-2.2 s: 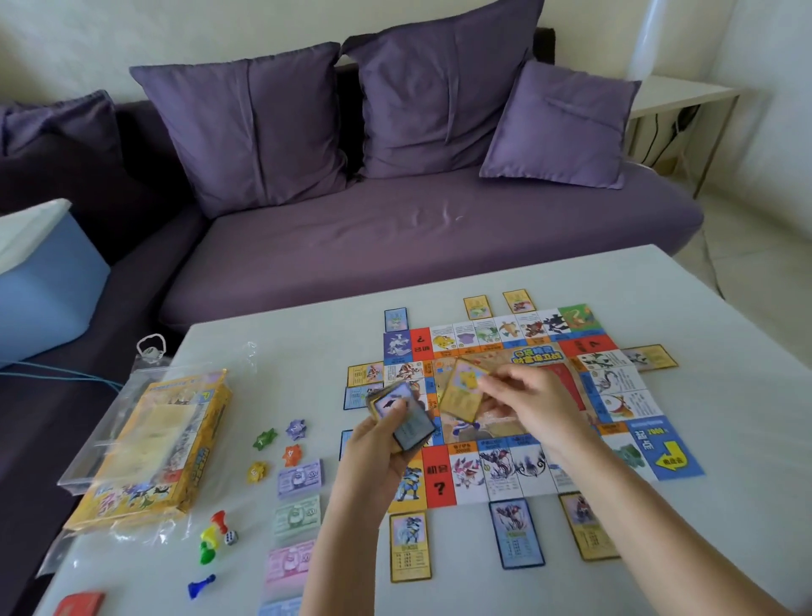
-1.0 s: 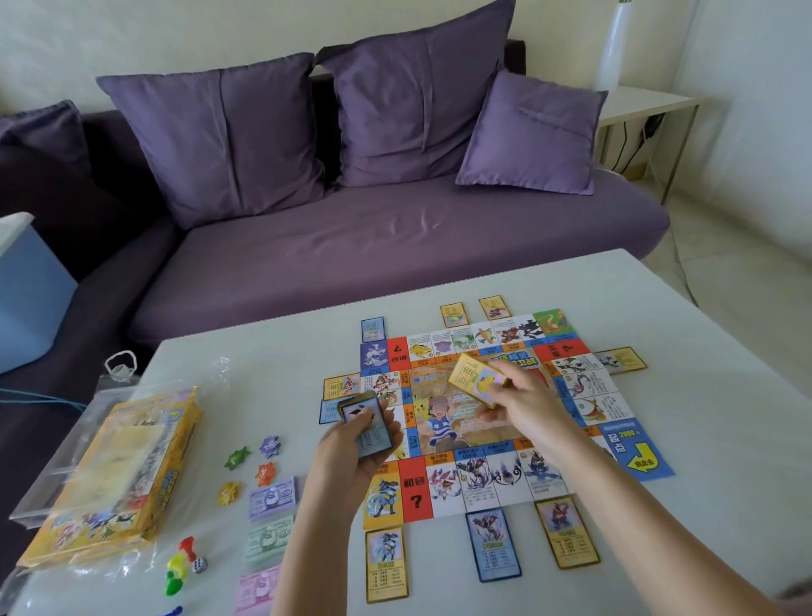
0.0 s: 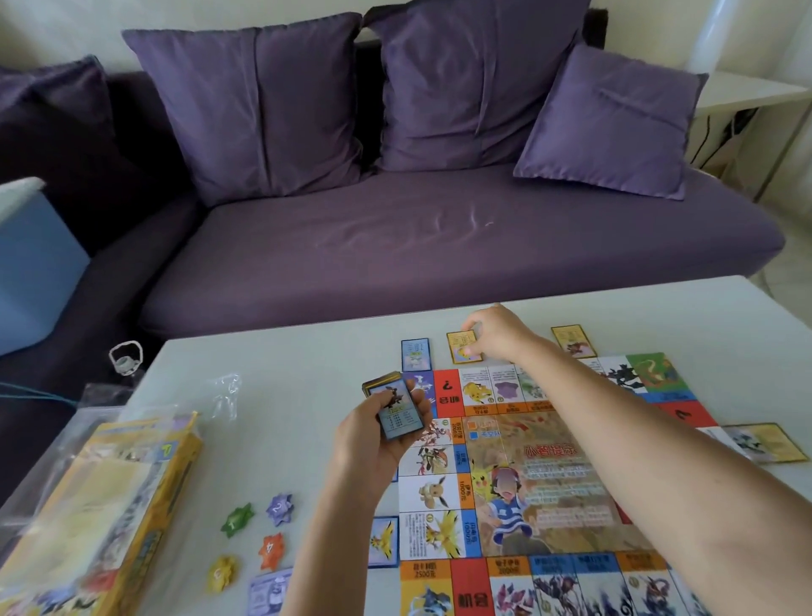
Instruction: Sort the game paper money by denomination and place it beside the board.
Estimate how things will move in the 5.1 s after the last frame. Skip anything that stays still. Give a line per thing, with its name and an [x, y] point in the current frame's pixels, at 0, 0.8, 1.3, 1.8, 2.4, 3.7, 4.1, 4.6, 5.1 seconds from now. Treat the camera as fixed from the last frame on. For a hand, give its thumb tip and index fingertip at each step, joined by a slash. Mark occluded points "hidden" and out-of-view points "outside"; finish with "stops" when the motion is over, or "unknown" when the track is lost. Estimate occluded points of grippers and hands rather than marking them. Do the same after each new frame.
stack of game cards: [393, 405] [394, 406] [395, 405] [438, 442] [526, 391] [517, 385] [520, 387] [523, 390] [541, 430]
blue card with black creature: [396, 408] [397, 409] [406, 407] [492, 451] [655, 315] [605, 338] stops
yellow card with pink creature: hidden hidden hidden hidden [538, 399] [526, 389] [530, 391] [535, 393] [592, 447]
left hand: [394, 394]/[415, 387] [392, 395]/[411, 385] [397, 399]/[408, 388] [487, 440]/[479, 450] [535, 388]/[546, 377] [527, 383]/[533, 376] [530, 384]/[537, 376] [527, 386]/[537, 376] [583, 441]/[569, 453]
right hand: [465, 352]/[465, 327] [465, 352]/[467, 327] [461, 334]/[462, 320] [490, 455]/[494, 451] [654, 315]/[647, 307] [604, 343]/[593, 321] [605, 344]/[591, 322] [603, 319]/[601, 306] [596, 396]/[582, 391]

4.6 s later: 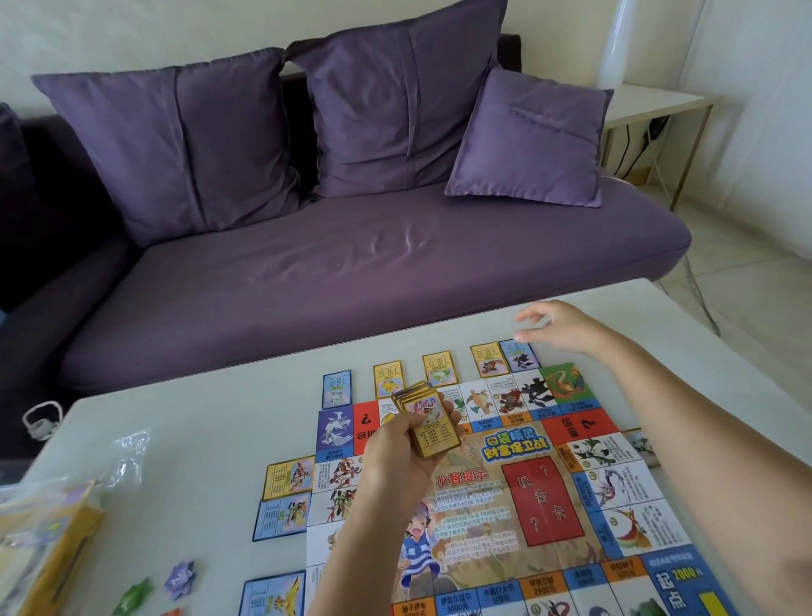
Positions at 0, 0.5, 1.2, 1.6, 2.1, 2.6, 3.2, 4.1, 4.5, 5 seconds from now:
stack of game cards: [426, 420] [437, 463] [380, 581] [376, 601] outside outside outside outside outside outside
yellow card with pink creature: [431, 424] [477, 474] [459, 593] [458, 600] [518, 582] [557, 592] outside outside stops
yellow card with brown fox: hidden [437, 467] [377, 602] outside outside outside outside outside outside outside
left hand: [428, 416]/[441, 404] [476, 470]/[464, 483] [429, 588]/[412, 586] [426, 589]/[416, 588] outside outside outside outside outside outside
right hand: [513, 335]/[513, 321] [477, 425]/[472, 418] [471, 610]/[436, 569] outside/[453, 598] [535, 595]/[533, 587] [565, 572]/[554, 553] outside outside outside outside

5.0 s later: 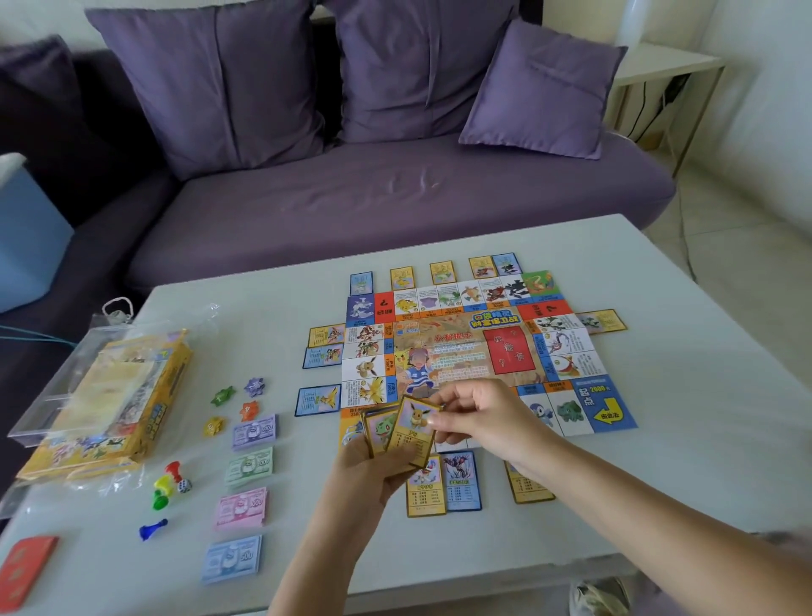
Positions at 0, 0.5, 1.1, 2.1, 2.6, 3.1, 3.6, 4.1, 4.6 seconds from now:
stack of game cards: [382, 433] [360, 418] [285, 394] [288, 407] [289, 409] [295, 387] [413, 390] [505, 403] [506, 433]
yellow card with brown fox: [412, 431] [407, 430] [315, 360] [319, 373] stops
yellow card with green creature: [383, 432] [359, 419] [281, 392] [282, 405] [285, 408] [297, 386] [446, 405] [586, 400] [619, 474]
blue card with chandelier creature: hidden hidden hidden hidden hidden hidden [411, 386] [510, 405] [512, 436]
left hand: [416, 452]/[421, 429] [389, 419]/[390, 411] [285, 388]/[291, 374] [290, 401]/[294, 391] [293, 404]/[297, 395] [306, 382]/[315, 372] [460, 399]/[442, 403] [515, 397]/[522, 395] [509, 419]/[519, 419]
right hand: [428, 422]/[425, 412] [419, 417]/[414, 415] [323, 349]/[334, 348] [327, 364]/[339, 356] [330, 363]/[334, 360] [333, 339]/[333, 346] [436, 385]/[427, 366] [574, 380]/[568, 378] [594, 457]/[615, 443]

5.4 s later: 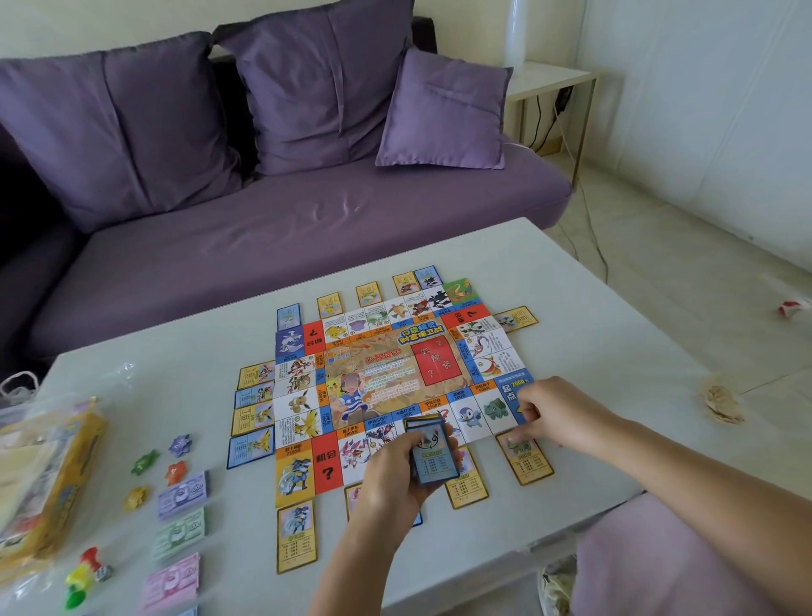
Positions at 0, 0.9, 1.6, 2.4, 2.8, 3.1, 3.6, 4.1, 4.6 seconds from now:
stack of game cards: [431, 448] [357, 487] [366, 499] [359, 487] [337, 466] [378, 424] [447, 350] [463, 367] [463, 372]
blue card with chandelier creature: [433, 451] [447, 474] [431, 491] [436, 494] stops
blue card with orange bird: hidden [357, 488] [367, 500] [361, 488] [375, 471] [420, 417] [543, 326] [542, 353] [541, 352]
yellow card with purple blob: hidden hidden hidden hidden [326, 469] [371, 423] [447, 342] [466, 354] [467, 360]
left hand: [425, 437]/[445, 432] [362, 475]/[375, 472] [370, 486]/[374, 476] [363, 476]/[367, 469] [385, 460]/[379, 450] [413, 427]/[413, 418] [450, 347]/[456, 344] [466, 361]/[475, 358] [464, 366]/[477, 363]
right hand: [505, 438]/[532, 421] [433, 458]/[445, 454] [410, 474]/[434, 466] [392, 452]/[414, 436] [393, 448]/[384, 453] [416, 401]/[417, 413] [550, 323]/[562, 332] [536, 349]/[576, 349] [537, 350]/[580, 343]

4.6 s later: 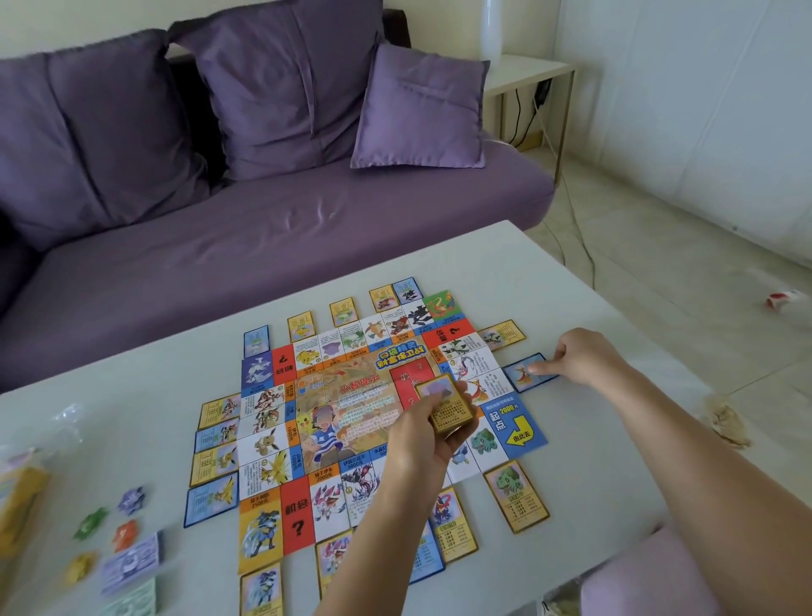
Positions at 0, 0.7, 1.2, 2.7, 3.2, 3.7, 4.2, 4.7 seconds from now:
stack of game cards: [445, 405] [407, 413] [346, 409] [281, 338] [283, 335] [294, 327] [381, 333] [424, 323]
yellow card with purple blob: [445, 404] [429, 411] [408, 348] [321, 317] stops
blue card with serpent: hidden hidden [346, 408] [283, 338] [285, 334] [316, 323] [407, 311] [457, 306]
left hand: [446, 399]/[460, 393] [425, 416]/[434, 412] [351, 402]/[354, 395] [287, 337]/[281, 335] [287, 333]/[283, 331] [320, 327]/[316, 328] [397, 328]/[399, 332] [448, 328]/[447, 334]
right hand: [525, 369]/[571, 361] [441, 389]/[440, 389] [408, 348]/[412, 351] [315, 315]/[318, 301] [308, 300]/[317, 289] [329, 285]/[329, 301] [409, 299]/[403, 303] [455, 304]/[460, 315]

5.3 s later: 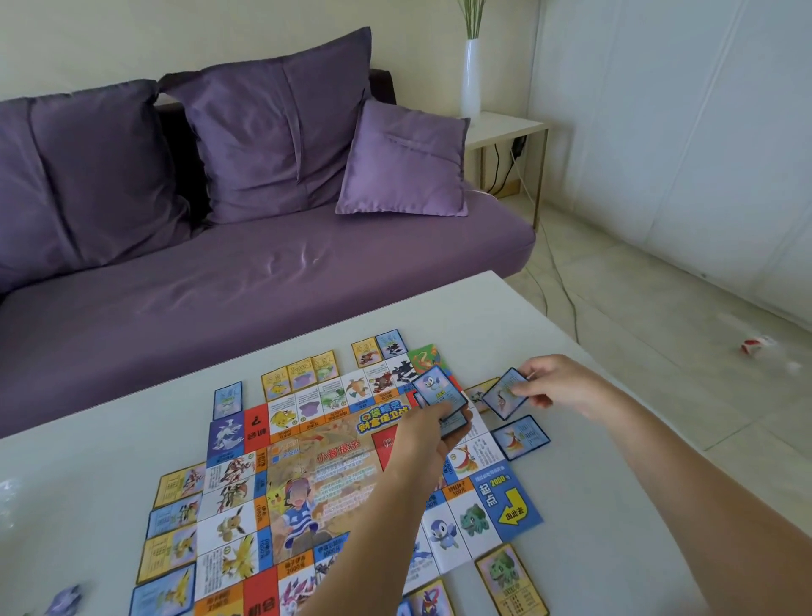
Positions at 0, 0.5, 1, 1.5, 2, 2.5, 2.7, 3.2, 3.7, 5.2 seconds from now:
stack of game cards: [440, 398] [441, 409] [441, 416] [442, 416] [441, 417] [442, 417] [442, 417] [461, 404] [467, 407] [418, 401]
blue card with serpent: [506, 394] [513, 402] [508, 407] [504, 410] stops
left hand: [451, 407]/[456, 407] [454, 419]/[457, 416] [454, 423]/[454, 422] [455, 425]/[453, 421] [454, 424]/[453, 422] [456, 425]/[453, 422] [455, 425]/[452, 423] [473, 412]/[476, 410] [478, 418]/[480, 415] [429, 407]/[437, 403]
right hand: [512, 393]/[514, 390] [520, 405]/[526, 405] [511, 408]/[518, 407] [506, 403]/[522, 410] [534, 396]/[541, 403] [530, 401]/[539, 408] [530, 402]/[539, 407] [518, 418]/[547, 416] [525, 436]/[555, 422] [492, 426]/[481, 394]

